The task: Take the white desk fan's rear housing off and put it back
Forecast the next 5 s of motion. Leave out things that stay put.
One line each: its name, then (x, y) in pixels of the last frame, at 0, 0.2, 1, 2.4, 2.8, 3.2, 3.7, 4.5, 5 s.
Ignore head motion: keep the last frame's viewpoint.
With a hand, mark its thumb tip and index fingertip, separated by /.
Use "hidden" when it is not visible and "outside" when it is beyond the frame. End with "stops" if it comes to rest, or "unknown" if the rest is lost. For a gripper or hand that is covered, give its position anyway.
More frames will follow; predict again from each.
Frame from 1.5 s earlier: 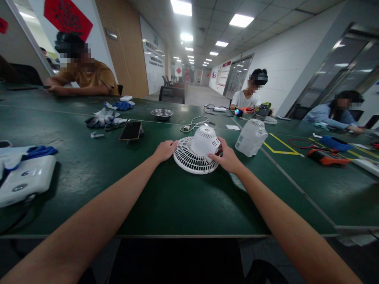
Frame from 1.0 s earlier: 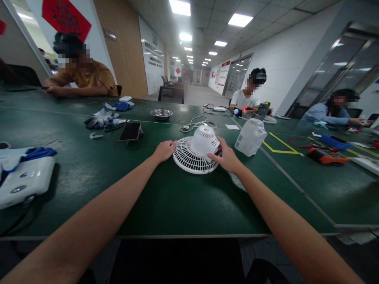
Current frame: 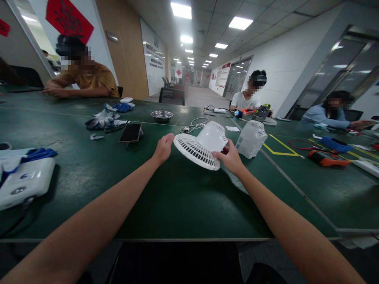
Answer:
white fan grille with motor: (197, 151) (202, 141) (198, 149) (192, 146) stops
white vented rear housing: (213, 137) (216, 137) hidden (228, 148) (228, 148) (233, 148) (236, 148) (245, 147) (245, 147)
white vented rear housing: (253, 134) (253, 134) (253, 134) (268, 121) (238, 127) (242, 126) (248, 127) (258, 128) (253, 124)
white vented rear housing: (248, 147) (248, 147) (248, 147) (254, 133) (233, 139) (237, 139) (241, 138) (251, 137) (251, 137)
left hand: (173, 134)/(176, 143) (179, 136)/(178, 136) (186, 145)/(184, 144) (182, 145)/(179, 143) stops
right hand: (213, 151)/(219, 139) (221, 143)/(212, 144) (217, 145)/(215, 141) (249, 139)/(269, 133) (232, 143)/(245, 134) (237, 143)/(248, 136) unknown

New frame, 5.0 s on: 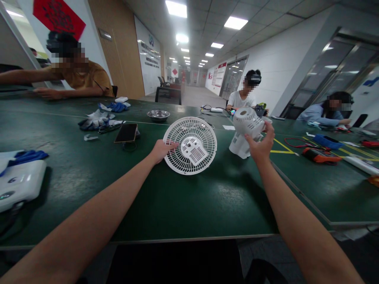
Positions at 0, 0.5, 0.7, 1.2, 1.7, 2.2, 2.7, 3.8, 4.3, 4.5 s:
white vented rear housing: (249, 123) (221, 144) (219, 149) (220, 152) (220, 152) (220, 152) (220, 152) (220, 150) (221, 147) (221, 145)
white vented rear housing: (245, 139) (245, 139) (245, 139) (248, 134) (254, 132) (253, 133) hidden (249, 131) stops
right hand: (246, 136)/(264, 122) (220, 150)/(226, 139) (218, 153)/(223, 144) (243, 141)/(260, 135) (246, 142)/(261, 140) (246, 143)/(259, 139) unknown

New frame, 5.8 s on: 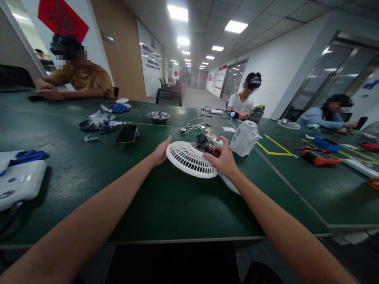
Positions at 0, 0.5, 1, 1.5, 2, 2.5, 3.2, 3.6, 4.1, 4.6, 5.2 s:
white fan grille with motor: (193, 157) (191, 162) (191, 162) (190, 163) (190, 164) (189, 169) (188, 170) (188, 169) (192, 167) stops
white vented rear housing: (218, 145) (218, 148) (222, 144) (203, 142) (200, 147) (198, 150) stops
left hand: (173, 136)/(180, 147) (179, 145)/(179, 149) (180, 145)/(178, 150) (179, 144)/(179, 150) (187, 150)/(189, 142) (191, 162)/(192, 149) (190, 163)/(192, 146) (189, 161)/(191, 145) (192, 166)/(190, 131) (193, 166)/(194, 133) (194, 168)/(194, 134)
right hand: (205, 155)/(216, 138) (218, 147)/(228, 132) (222, 145)/(227, 143) (207, 153)/(212, 138) (204, 159)/(209, 137) (202, 162)/(205, 140) (198, 163)/(203, 139) (199, 164)/(205, 138) (202, 165)/(205, 138) stops

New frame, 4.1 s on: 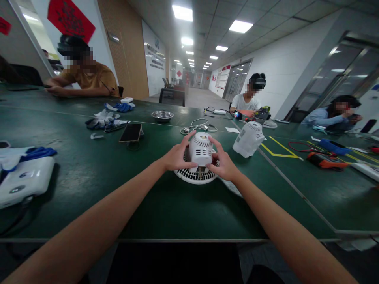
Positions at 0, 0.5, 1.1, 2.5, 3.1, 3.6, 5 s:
white fan grille with motor: (195, 167) (195, 167) (195, 167) (198, 151) (195, 148) (198, 150) (190, 148)
white vented rear housing: (201, 149) (201, 150) (202, 150) (214, 137) (207, 154) (212, 151) (229, 148)
left hand: (196, 166)/(195, 131) (197, 166)/(199, 133) (198, 168)/(199, 134) (172, 133)/(181, 135) (182, 139)/(181, 141) (185, 141)/(183, 143) (179, 141)/(177, 142)
right hand: (206, 165)/(209, 138) (208, 167)/(208, 139) (207, 167)/(208, 140) (214, 150)/(220, 137) (213, 149)/(205, 151) (215, 148)/(219, 140) (243, 148)/(258, 144)

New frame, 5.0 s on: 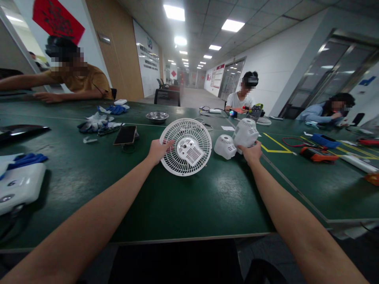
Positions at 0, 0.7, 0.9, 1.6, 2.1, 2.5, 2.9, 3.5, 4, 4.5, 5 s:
white vented rear housing: (243, 141) (227, 139) (230, 137) (243, 139) (244, 136) (244, 136) (244, 136) (244, 136) (244, 136) (245, 133) (246, 133)
white vented rear housing: (225, 147) (223, 150) (225, 148) (238, 149) (239, 148) stops
white vented rear housing: (247, 130) (234, 126) (237, 124) (252, 126) (251, 126) (251, 124) (254, 124) (223, 128) (215, 149) (215, 154) (215, 154)
right hand: (238, 146)/(253, 141) (226, 143)/(239, 137) (229, 141)/(243, 136) (244, 139)/(260, 134) (247, 136)/(260, 131) (247, 136)/(260, 129) (250, 134)/(261, 129) (227, 141)/(237, 128) (215, 160)/(221, 152) (244, 135)/(250, 132) (235, 146)/(249, 142)

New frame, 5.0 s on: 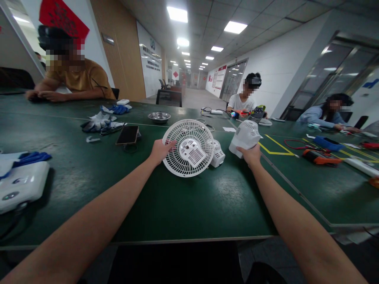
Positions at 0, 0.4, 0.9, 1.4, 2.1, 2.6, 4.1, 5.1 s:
white fan grille with motor: (188, 148) (188, 148) (188, 149) (188, 148) (188, 149) (188, 148) (188, 162) (188, 163)
white vented rear housing: (217, 155) (217, 155) (217, 155) (217, 153) (219, 150) (218, 146) (218, 146) (215, 141)
right hand: (237, 148)/(251, 144) (238, 147)/(252, 143) (246, 141)/(267, 136) (212, 157)/(216, 140) (215, 157)/(218, 142) (208, 147)/(206, 152) (201, 165)/(205, 146) (225, 140)/(218, 143)

